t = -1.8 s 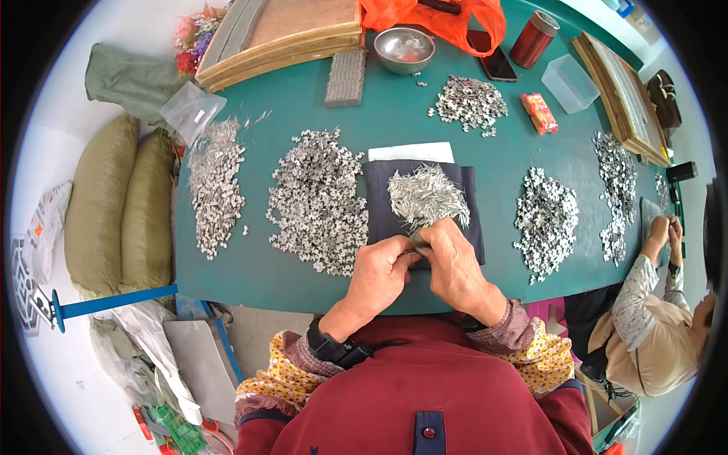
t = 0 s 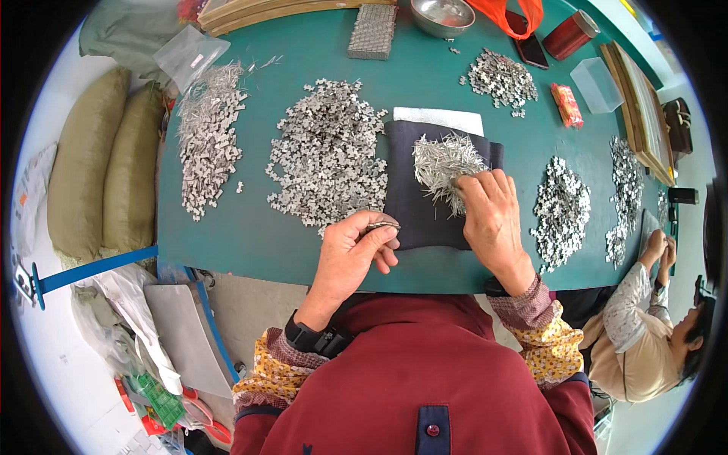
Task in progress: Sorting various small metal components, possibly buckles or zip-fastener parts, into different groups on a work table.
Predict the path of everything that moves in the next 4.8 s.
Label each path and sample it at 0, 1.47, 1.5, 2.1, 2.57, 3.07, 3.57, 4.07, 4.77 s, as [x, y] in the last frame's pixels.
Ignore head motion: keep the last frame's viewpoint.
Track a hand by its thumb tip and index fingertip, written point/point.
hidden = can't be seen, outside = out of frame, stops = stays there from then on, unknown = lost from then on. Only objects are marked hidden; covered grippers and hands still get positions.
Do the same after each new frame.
metal link band segment: [382, 226] [409, 229] [409, 229] [409, 234] [402, 230] [400, 229] [405, 227] stops
left hand: [390, 230]/[395, 227] [415, 233]/[421, 233] [415, 233]/[421, 234] [420, 235]/[425, 239] [412, 234]/[416, 236] [409, 232]/[414, 233] unknown
right hand: [462, 197]/[460, 187] [428, 222]/[430, 215] [427, 223]/[429, 215] [429, 253]/[427, 225] [441, 210]/[443, 200] [451, 197]/[450, 189] [436, 200]/[428, 193] [431, 214]/[431, 211] [429, 218]/[429, 216]

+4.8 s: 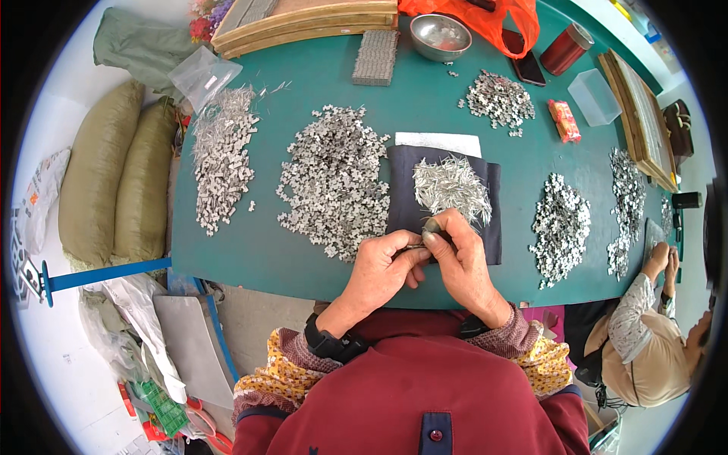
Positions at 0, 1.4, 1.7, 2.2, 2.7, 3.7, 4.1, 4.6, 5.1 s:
metal link band segment: [412, 247] [411, 251] [405, 248] [416, 248] [414, 248] [416, 250] [427, 252] [424, 254] [412, 254]
left hand: [424, 250]/[429, 249] [420, 253]/[424, 254] [413, 251]/[419, 251] [420, 250]/[428, 252] [424, 249]/[431, 256] [422, 256]/[429, 228] [427, 260]/[434, 228] [428, 262]/[434, 239] [424, 263]/[430, 255]
right hand: [429, 237]/[429, 235] [476, 235]/[473, 224] [460, 239]/[451, 236] [434, 240]/[435, 236] [427, 243]/[425, 241] [434, 268]/[428, 246] [446, 258]/[444, 242] [444, 257]/[439, 248] [456, 267]/[454, 253]

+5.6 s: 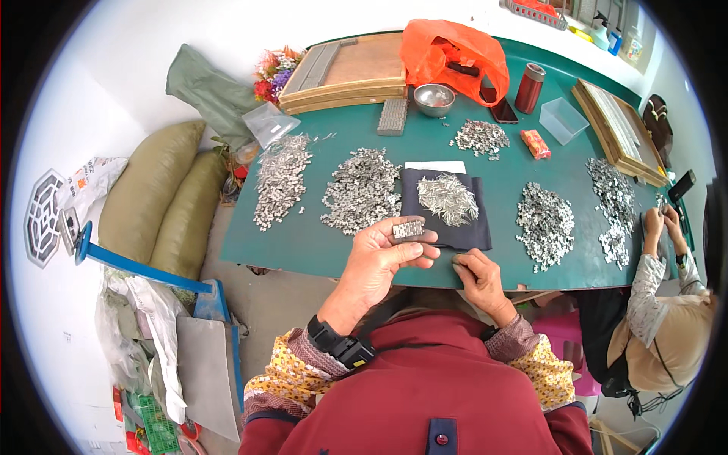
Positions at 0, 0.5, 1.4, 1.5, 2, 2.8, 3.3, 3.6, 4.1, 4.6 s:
metal link band segment: [407, 230] [403, 234] [414, 216] [419, 215] [436, 213] [459, 216] [458, 228] [457, 224] [474, 224] [468, 224]
left hand: [419, 245]/[423, 221] [416, 255]/[418, 223] [425, 226]/[426, 210] [427, 225]/[429, 209] [445, 222]/[446, 208] [467, 218]/[470, 217] [467, 232]/[469, 230] [467, 228]/[469, 228] [486, 228]/[487, 228] [480, 227]/[481, 227]
right hand: [459, 265]/[457, 260] [457, 266]/[456, 261] [452, 280]/[451, 274] [451, 285]/[450, 278] [461, 284]/[460, 277] [467, 286]/[467, 278] [517, 249]/[519, 241] [505, 248]/[509, 241] [493, 228]/[495, 228] [496, 222]/[493, 220]

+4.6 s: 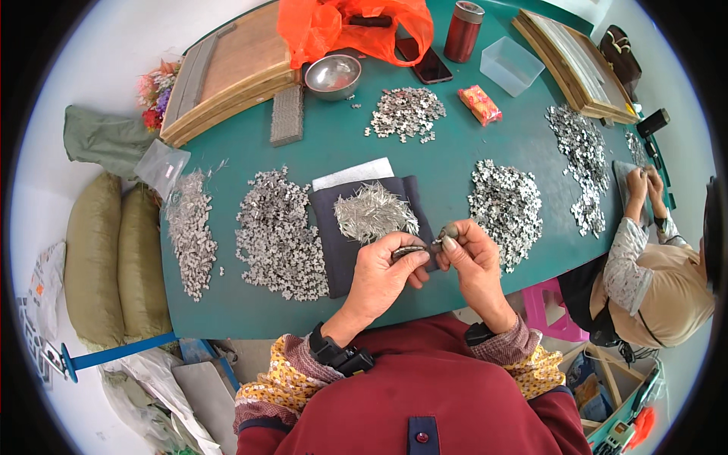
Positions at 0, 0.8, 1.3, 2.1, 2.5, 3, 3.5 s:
metal link band segment: [408, 250] [407, 254] [413, 251] [417, 254] [421, 263] stops
small metal link piece: hidden hidden hidden [472, 280] [459, 270] [450, 268] hidden
left hand: [425, 253]/[426, 249] [419, 258]/[423, 249] [426, 255]/[428, 253] [429, 259]/[432, 254] [433, 268]/[435, 264] [441, 271]/[442, 270] [437, 269]/[442, 267]
right hand: [444, 242]/[440, 238] [430, 255]/[429, 251] [493, 274]/[496, 268] [480, 290]/[486, 285] [461, 275]/[470, 268] [455, 273]/[460, 267] [450, 276]/[452, 267]

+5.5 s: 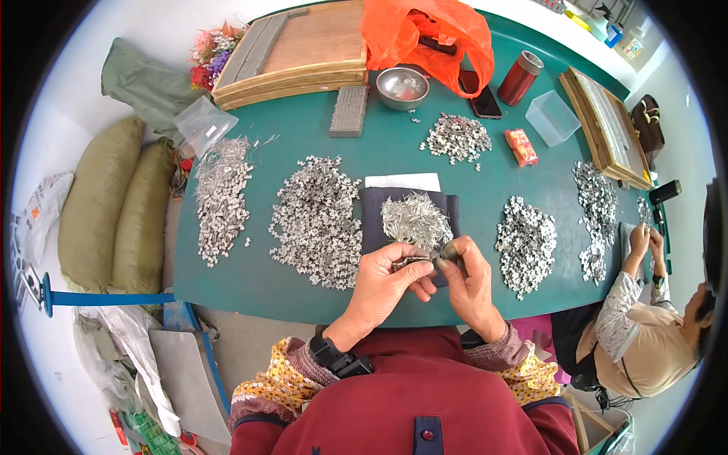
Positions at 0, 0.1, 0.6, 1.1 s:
metal link band segment: [411, 260] [409, 263] [412, 264] [375, 256]
left hand: [426, 263]/[430, 258] [426, 267]/[428, 261] [424, 268]/[426, 264] [385, 259]/[389, 258]
right hand: [442, 259]/[449, 256] [436, 263]/[443, 262] [434, 268]/[438, 268] [428, 262]/[425, 252]

